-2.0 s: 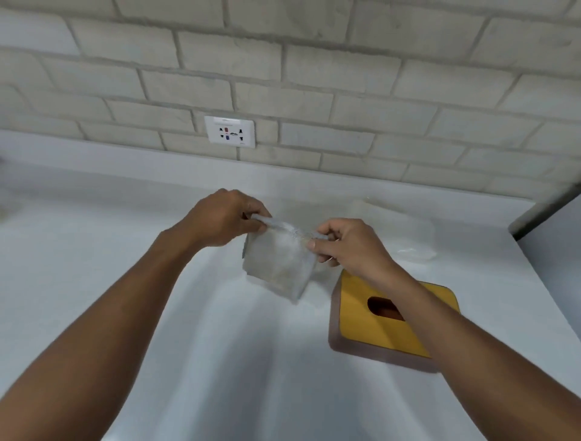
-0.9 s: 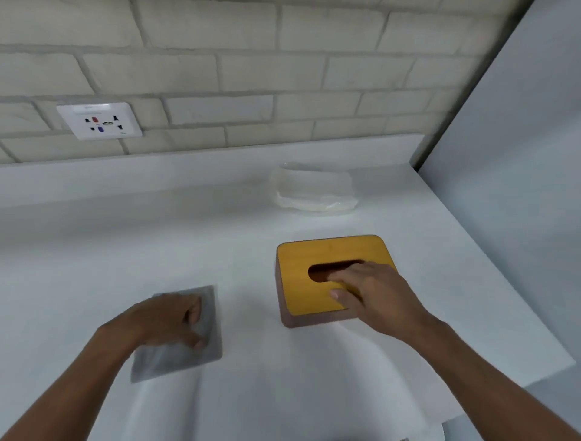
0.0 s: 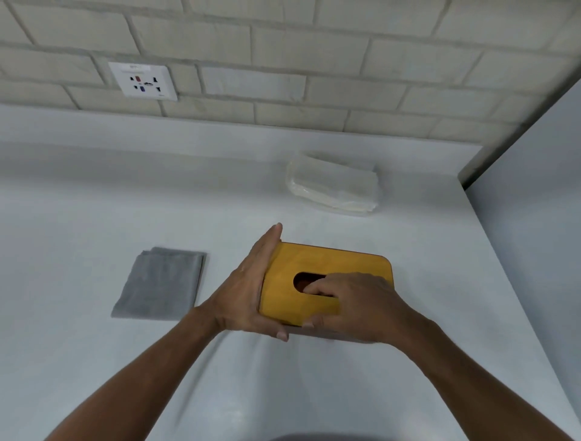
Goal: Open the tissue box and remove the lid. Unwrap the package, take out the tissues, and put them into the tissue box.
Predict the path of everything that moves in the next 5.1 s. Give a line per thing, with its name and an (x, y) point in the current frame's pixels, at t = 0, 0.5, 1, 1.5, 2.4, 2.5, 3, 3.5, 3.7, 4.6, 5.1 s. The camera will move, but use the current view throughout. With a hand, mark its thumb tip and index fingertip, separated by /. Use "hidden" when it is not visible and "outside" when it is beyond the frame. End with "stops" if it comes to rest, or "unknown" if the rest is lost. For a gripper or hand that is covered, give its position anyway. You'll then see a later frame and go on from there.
yellow slotted lid: (327, 286) (316, 297) (311, 304) (308, 311) (294, 253) (304, 243) (324, 215) (320, 238) (318, 242) (320, 230) (320, 230)
brown tissue box base: (325, 306) (317, 313) (316, 317) (315, 321) (321, 320) stops
left hand: (296, 331)/(279, 225) (283, 349)/(268, 234) (282, 345)/(270, 236) (274, 347)/(269, 239) (269, 261)/(269, 215) (268, 235)/(278, 217) (269, 209)/(277, 208) (277, 232)/(277, 240) (275, 237)/(274, 241) (296, 165)/(279, 167) (300, 174)/(285, 178)
right hand: (303, 321)/(302, 283) (284, 341)/(296, 295) (277, 340)/(294, 294) (265, 341)/(288, 304) (283, 283)/(312, 245) (289, 268)/(313, 238) (375, 221)/(387, 214) (371, 255)/(371, 244) (366, 261)/(366, 248) (391, 207)/(385, 208) (381, 207)/(376, 200)

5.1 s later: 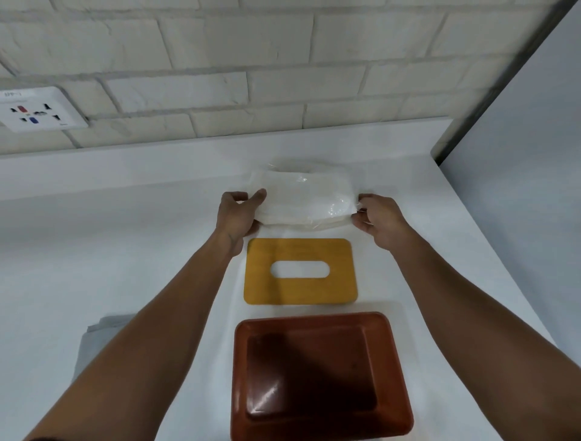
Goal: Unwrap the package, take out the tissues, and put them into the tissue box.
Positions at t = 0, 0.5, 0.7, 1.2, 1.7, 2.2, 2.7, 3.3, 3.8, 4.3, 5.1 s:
clear plastic wrapper: (302, 196) (299, 203) (297, 203) (285, 199) (286, 196) (290, 205) (302, 192) (299, 192) (283, 186) (278, 183) (291, 200)
stack of white tissues: (304, 198) (300, 205) (299, 206) (280, 201) (279, 199) (293, 208) (299, 197) (302, 197) (317, 189) (343, 190) (407, 156)
left hand: (262, 189)/(246, 195) (242, 195)/(240, 202) (257, 203)/(238, 185) (339, 205)/(332, 203) (339, 212)/(338, 218) (262, 197)/(253, 199) (269, 169)/(273, 167) (256, 167)/(262, 169) (234, 163)/(244, 168) (249, 199)/(228, 185) (297, 227)/(299, 205)
right hand: (359, 209)/(352, 202) (351, 195)/(353, 203) (351, 192)/(352, 200) (356, 205)/(342, 200) (341, 219)/(346, 222) (306, 210)/(329, 219) (324, 207)/(323, 207) (331, 201)/(325, 203) (350, 202)/(346, 199) (364, 198)/(366, 200) (426, 169)/(431, 169)

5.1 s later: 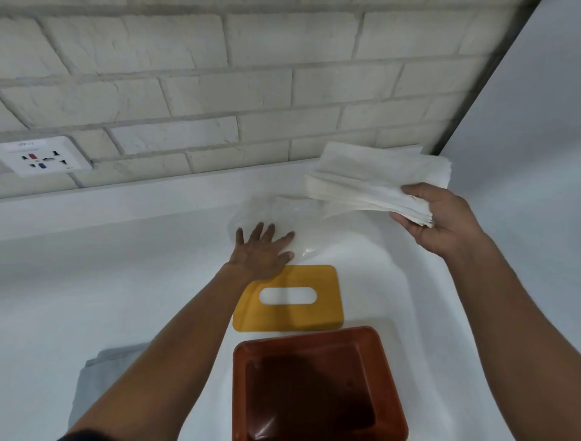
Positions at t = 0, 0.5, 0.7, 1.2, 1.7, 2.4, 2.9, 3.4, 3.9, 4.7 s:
clear plastic wrapper: (281, 225) (282, 267) stops
stack of white tissues: (379, 182) (271, 139) (277, 207) (301, 287) (298, 276) (309, 323) (318, 384) (312, 369) (309, 357) (310, 354)
left hand: (289, 251)/(290, 229) (241, 197)/(294, 229) (191, 198)/(256, 203) (252, 270)/(240, 246) (255, 269)/(245, 242) (268, 308)/(254, 283) (278, 363)/(275, 341) (271, 332)/(274, 329) (265, 325)/(271, 320) (280, 368)/(288, 330)
right hand: (399, 192)/(403, 192) (318, 157)/(319, 155) (312, 208)/(315, 206) (339, 298)/(331, 279) (331, 271)/(326, 258) (351, 314)/(348, 300) (351, 373)/(357, 341) (342, 364)/(356, 334) (343, 352)/(349, 324) (337, 373)/(327, 334)

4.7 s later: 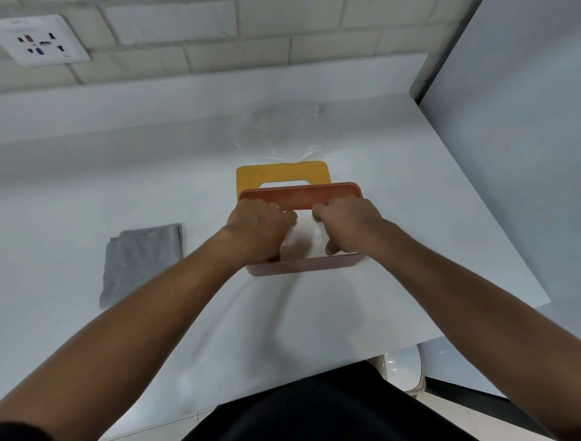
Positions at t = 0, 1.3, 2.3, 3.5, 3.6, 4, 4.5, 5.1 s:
yellow slotted lid: (283, 176) (283, 176) (283, 176) (283, 176) (283, 176) (283, 176) (287, 168) (303, 149)
stack of white tissues: (306, 235) (305, 224) (308, 222) (310, 227) (311, 226) (313, 203) stops
left hand: (280, 245)/(287, 216) (280, 192)/(270, 189) (297, 195)/(293, 194) (302, 208)/(304, 210) (310, 209)/(303, 202) (288, 162)/(280, 173) (258, 144)/(247, 170) (246, 161)/(244, 159)
right hand: (329, 249)/(322, 219) (333, 195)/(341, 190) (316, 205)/(331, 193) (310, 216)/(318, 219) (308, 217)/(318, 214) (321, 183)/(327, 186) (327, 171)/(336, 186) (356, 167)/(358, 172)

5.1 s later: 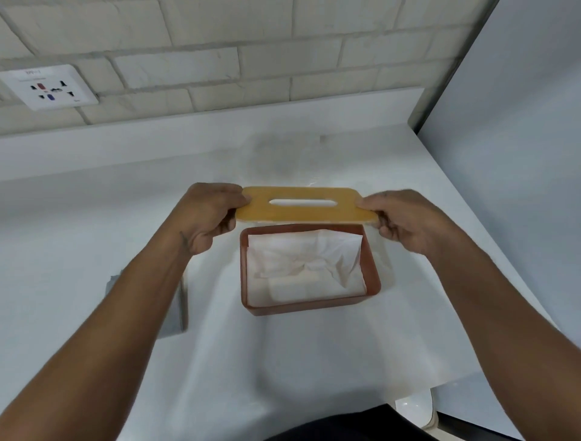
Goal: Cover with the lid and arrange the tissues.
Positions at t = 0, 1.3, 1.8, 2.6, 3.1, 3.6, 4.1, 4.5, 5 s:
yellow slotted lid: (304, 204) (314, 253) (313, 249) (310, 237) (308, 230) (305, 229) (302, 226) stops
brown tissue box base: (309, 269) (309, 269) (309, 269) (308, 266) (306, 261) (304, 260) stops
stack of white tissues: (306, 266) (306, 266) (306, 266) (312, 238) (309, 231) (305, 228) (303, 225) (302, 223) (291, 223)
left hand: (248, 200)/(246, 198) (287, 238)/(258, 198) (291, 231)/(295, 202) (268, 281)/(259, 190) (270, 270)/(262, 189) (264, 268)/(265, 207) (262, 259)/(265, 206) (258, 265)/(266, 206) (265, 254)/(248, 181)
right hand: (358, 205)/(359, 209) (341, 251)/(361, 211) (330, 232)/(327, 203) (352, 278)/(342, 209) (347, 259)/(341, 203) (344, 252)/(341, 208) (341, 250)/(340, 210) (351, 253)/(340, 215) (313, 218)/(290, 221)

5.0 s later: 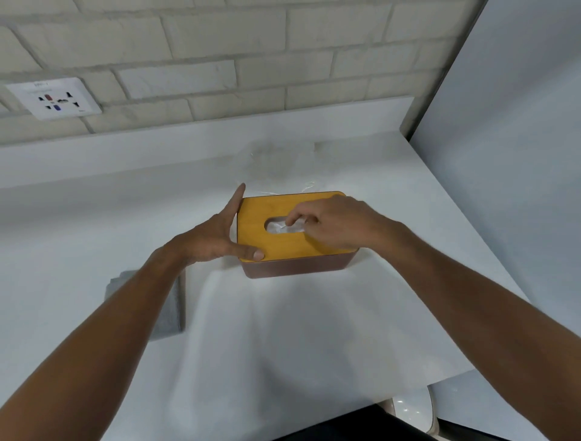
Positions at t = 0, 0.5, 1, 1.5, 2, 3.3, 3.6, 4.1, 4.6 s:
stack of white tissues: (285, 225) (275, 225) (282, 224) (297, 215) (295, 212) (283, 218) (285, 216) (297, 203) (297, 203)
left hand: (261, 255)/(245, 186) (262, 256)/(248, 189) (265, 252)/(251, 191) (292, 212)/(287, 202) (278, 200)/(277, 201) (273, 210)/(285, 209) (277, 213)/(281, 199) (278, 197)/(280, 187) (273, 199)/(266, 199)
right hand: (306, 219)/(285, 222) (284, 232)/(274, 229) (304, 223)/(288, 222) (301, 202)/(295, 203) (313, 207)/(313, 206) (302, 205)/(305, 207) (304, 213)/(316, 216) (312, 208)/(329, 204) (315, 207)/(325, 205)

